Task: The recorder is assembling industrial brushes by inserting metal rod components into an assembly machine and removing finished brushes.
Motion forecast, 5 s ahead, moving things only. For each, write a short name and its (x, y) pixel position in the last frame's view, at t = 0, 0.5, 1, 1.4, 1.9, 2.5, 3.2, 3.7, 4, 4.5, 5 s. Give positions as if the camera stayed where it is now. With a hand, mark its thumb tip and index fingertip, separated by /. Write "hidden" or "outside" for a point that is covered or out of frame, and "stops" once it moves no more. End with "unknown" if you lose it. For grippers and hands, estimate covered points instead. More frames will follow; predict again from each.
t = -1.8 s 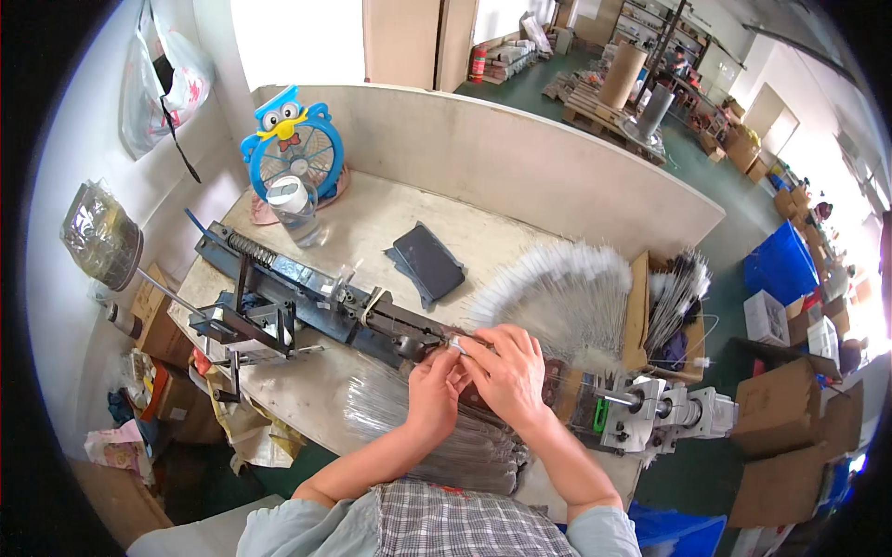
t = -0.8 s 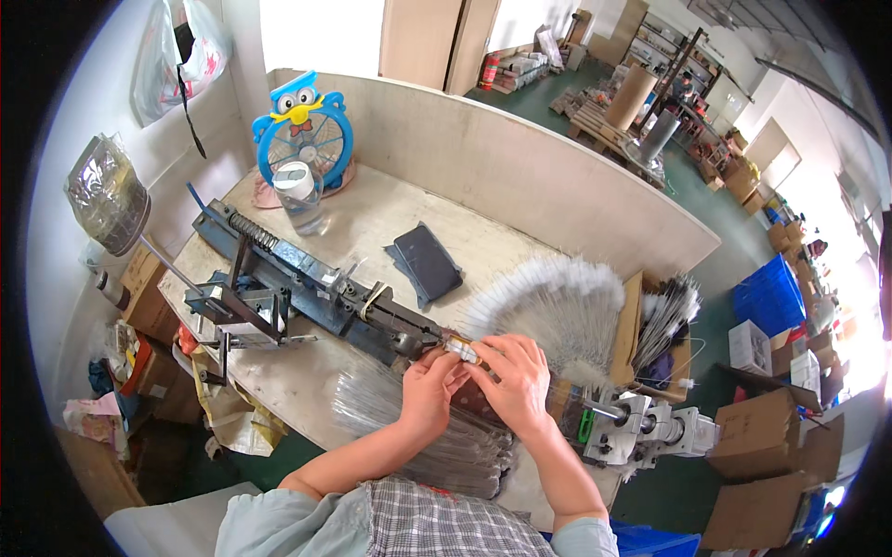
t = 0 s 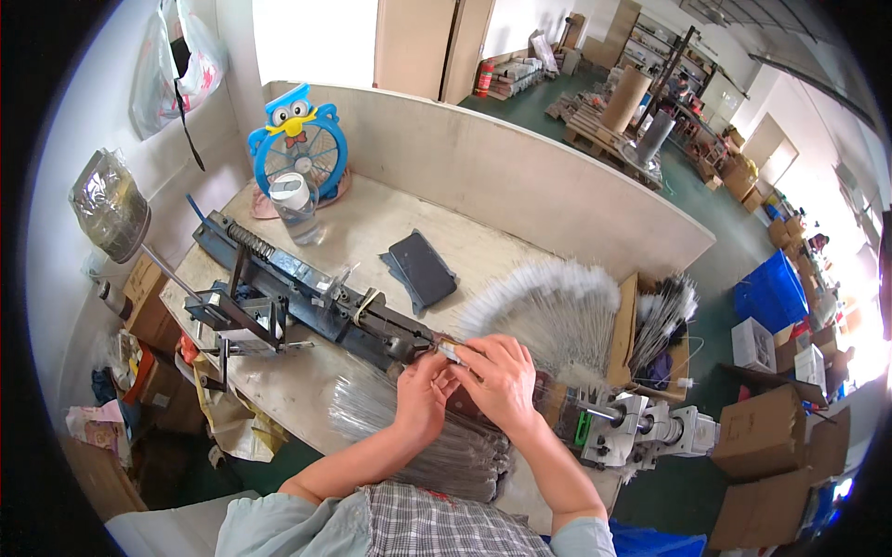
white-wrapped clamp lever handle: hidden hidden hidden (444, 377) (444, 377) (435, 387) (419, 378) (419, 378) (419, 378) (364, 353) (435, 385)
small yellow bristle clip: (449, 343) (455, 344) (458, 351) (446, 377) (446, 377) (446, 377) (446, 377) (446, 377) (446, 377) hidden hidden
wire brush rod with white bristles: (549, 391) (549, 391) (549, 391) (549, 391) (549, 391) (549, 391) (549, 391) (518, 360) hidden hidden hidden
wire brush rod with white bristles: hidden hidden hidden hidden hidden (456, 417) (617, 353) (536, 351) (506, 382) (509, 378) (513, 380)
left hand: (439, 356)/(443, 353) (452, 360)/(449, 356) (404, 349)/(443, 352) (423, 369)/(443, 366) (186, 354)/(196, 357) (424, 394)/(427, 383) (466, 411)/(473, 431) (517, 373)/(522, 365) (493, 438)/(498, 414) (357, 358)/(367, 370) (426, 366)/(429, 395)
right hand: (461, 368)/(463, 353) (467, 370)/(471, 352) (477, 383)/(484, 373) (485, 400)/(489, 390) (491, 448)/(491, 443) (512, 443)/(506, 435) (627, 393)/(626, 381) (580, 377)/(583, 368) (514, 391)/(515, 388) (428, 348)/(436, 347) (436, 349)/(443, 347)

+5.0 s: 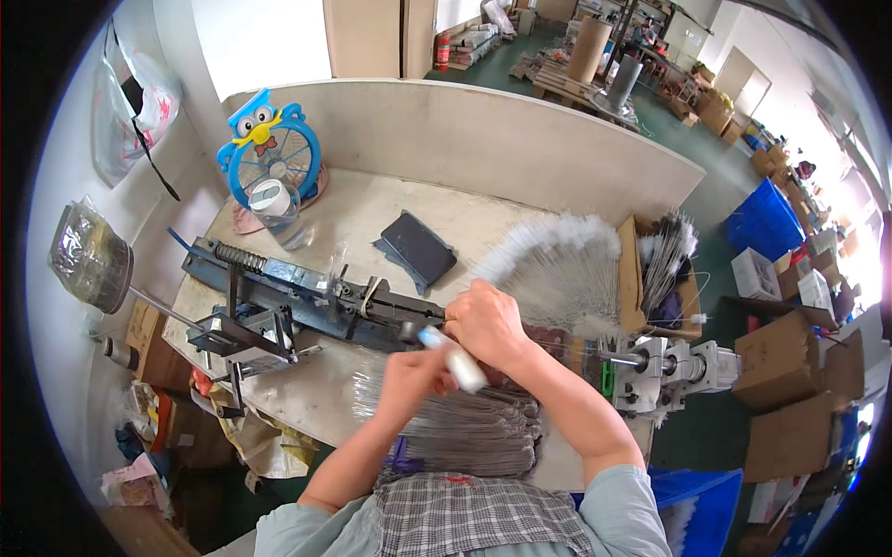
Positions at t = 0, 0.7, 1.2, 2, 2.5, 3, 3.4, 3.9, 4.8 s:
white-wrapped clamp lever handle: (457, 362) (435, 354) (437, 362) stops
small yellow bristle clip: hidden hidden (462, 358) (473, 367) (489, 380) (529, 342) (500, 327) (480, 335) (459, 316)
wire brush rod with white bristles: (532, 343) (515, 337) stops
tuft of white bristles: hidden hidden hidden (308, 350) (328, 354) (509, 335) (475, 320) (455, 323) (463, 321)
left hand: (442, 344)/(450, 373) (447, 366)/(439, 366) (294, 384)/(295, 384) (314, 346)/(331, 354) (334, 360)/(342, 365) (498, 344)/(506, 348) (461, 335)/(469, 337) (457, 328)/(476, 340) (461, 333)/(464, 326)
right hand: (449, 326)/(456, 322) (464, 364)/(466, 358) (467, 357)/(467, 341) (474, 367)/(480, 354) (501, 378)/(503, 368) (541, 344)/(541, 335) (518, 326)/(524, 316) (479, 326)/(481, 323) (482, 340)/(478, 323)

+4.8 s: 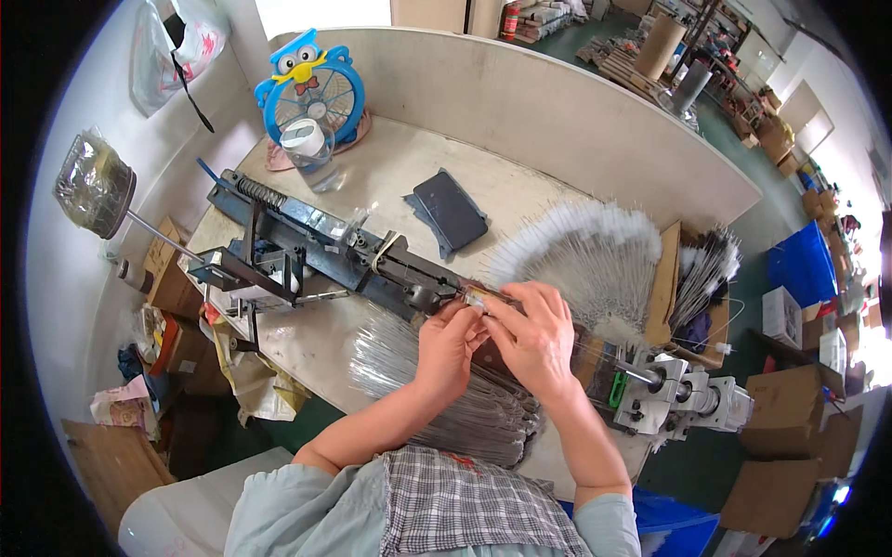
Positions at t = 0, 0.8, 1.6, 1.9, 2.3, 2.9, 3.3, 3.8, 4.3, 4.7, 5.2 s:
white-wrapped clamp lever handle: (442, 335) (442, 335) (442, 335) (442, 335) (442, 335) (452, 340) (395, 308) (395, 308) (395, 308) (450, 342) (444, 328)
small yellow bristle clip: (477, 291) (485, 291) (478, 327) (478, 327) (478, 327) (478, 327) (478, 327) (478, 327) (478, 327) (478, 327) (474, 321)
wire brush rod with white bristles: (580, 348) (580, 348) (580, 348) (580, 348) (580, 348) (580, 348) (580, 348) (546, 289) hidden hidden hidden
wire brush rod with white bristles: hidden hidden hidden hidden (483, 384) (502, 382) (687, 267) (541, 315) (556, 338) (554, 341) (585, 351)
tuft of white bristles: (474, 299) (473, 301) (502, 310) (502, 310) (502, 310) (502, 310) (502, 310) hidden hidden hidden hidden
left hand: (474, 310)/(479, 303) (461, 300)/(478, 302) (436, 324)/(455, 321) (236, 322)/(250, 323) (238, 329)/(249, 329) (455, 309)/(465, 331) (488, 357)/(498, 392) (547, 296)/(551, 284) (392, 320)/(405, 336) (456, 334)/(428, 347) (456, 346)/(448, 338)
right hand: (495, 321)/(494, 303) (488, 321)/(498, 292) (503, 376)/(508, 366) (503, 408)/(506, 396) (546, 408)/(543, 401) (556, 403)/(553, 391) (669, 350)/(668, 340) (592, 358)/(593, 350) (462, 302)/(465, 300) (464, 299)/(468, 296) (480, 335)/(485, 325)

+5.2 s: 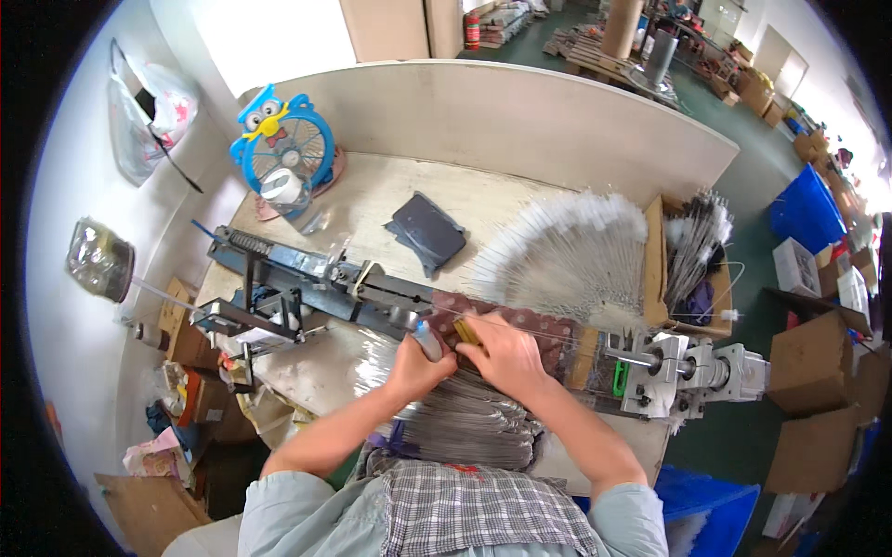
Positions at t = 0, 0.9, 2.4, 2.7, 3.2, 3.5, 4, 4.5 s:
small yellow bristle clip: (466, 331) (496, 342) (481, 312) (475, 320) (462, 305) stops
tuft of white bristles: hidden (317, 336) (438, 312) (439, 310) (433, 312) (435, 317) (435, 315) (442, 315)
left hand: (452, 358)/(443, 352) (325, 342)/(331, 343) (433, 310)/(467, 315) (443, 318)/(457, 314) (456, 321)/(457, 313) (450, 320)/(456, 313) (461, 322)/(461, 314) (445, 317)/(450, 314)
right hand: (469, 343)/(473, 333) (504, 348)/(499, 333) (467, 317)/(473, 301) (466, 322)/(469, 299) (475, 325)/(466, 306) (477, 326)/(470, 308) (478, 330)/(473, 312) (471, 325)/(475, 307)

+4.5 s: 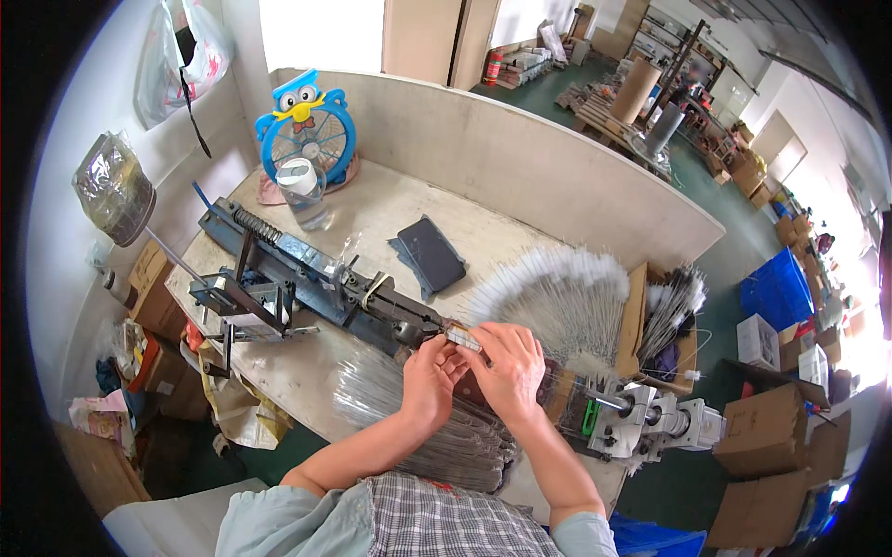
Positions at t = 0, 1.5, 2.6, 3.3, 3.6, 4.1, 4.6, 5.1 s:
white-wrapped clamp lever handle: (426, 370) (426, 370) (366, 339) (406, 362) (406, 362) (429, 368) (439, 376) (431, 367)
small yellow bristle clip: (463, 330) (447, 351) (447, 351) (447, 351) (447, 351) (447, 351) (447, 351) (456, 356)
wire brush rod with white bristles: (557, 379) (557, 379) (557, 379) (516, 350) hidden hidden hidden hidden
wire brush rod with white bristles: hidden hidden (524, 404) (539, 327) (527, 345) (529, 366) (563, 384) (563, 384)
tuft of white bristles: (463, 338) (480, 348) (480, 348) hidden hidden hidden hidden hidden
left hand: (444, 341)/(448, 338) (194, 342)/(204, 350) (361, 337)/(393, 367) (513, 361)/(509, 360) (508, 362)/(501, 357) (400, 326)/(422, 360) (445, 361)/(442, 368) (319, 333)/(328, 340)
right hand: (469, 352)/(476, 335) (466, 416)/(468, 414) (582, 417)/(575, 408) (574, 387)/(577, 383) (488, 354)/(494, 348) (445, 334)/(450, 333) (474, 363)/(474, 354) (461, 364)/(464, 354)

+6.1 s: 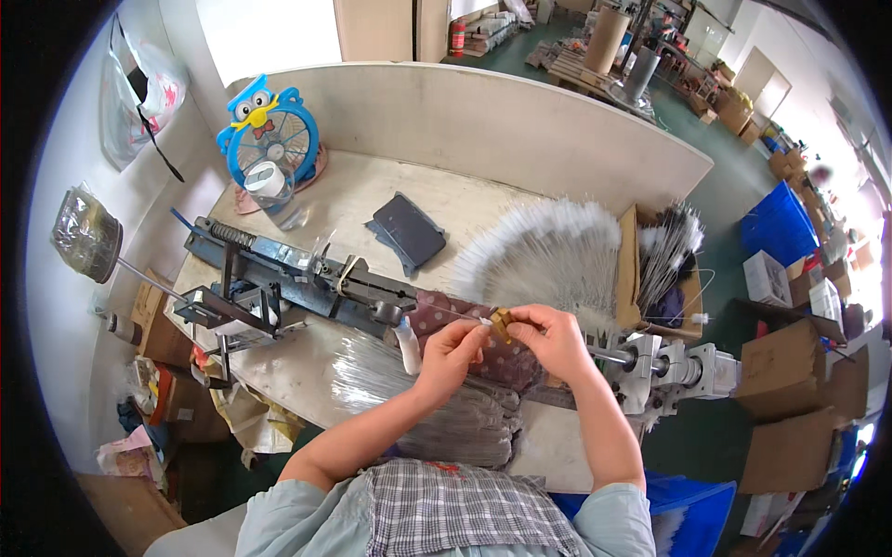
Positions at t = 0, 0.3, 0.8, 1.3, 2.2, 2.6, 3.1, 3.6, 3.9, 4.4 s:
small yellow bristle clip: (500, 324) (489, 325) (450, 314) (446, 312) (440, 303) (442, 302) (440, 301) (439, 300) (447, 305) (449, 328)
tuft of white bristles: (485, 323) (451, 311) (439, 306) (434, 305) (441, 310) stops
left hand: (482, 330)/(490, 331) (448, 321)/(457, 322) (433, 313)/(448, 322) (419, 311)/(436, 310) (436, 317)/(439, 308) (440, 316)/(442, 307) (435, 315)/(438, 307) (432, 315)/(435, 310) (390, 312)/(438, 308) (383, 348)/(392, 338)
right hand: (513, 328)/(512, 315) (507, 329)/(504, 314) (455, 308)/(455, 303) (442, 313)/(445, 295) (459, 328)/(457, 309) (462, 326)/(462, 308) (457, 327)/(457, 308) (458, 326)/(462, 303) (475, 336)/(481, 327) (480, 372)/(480, 363)

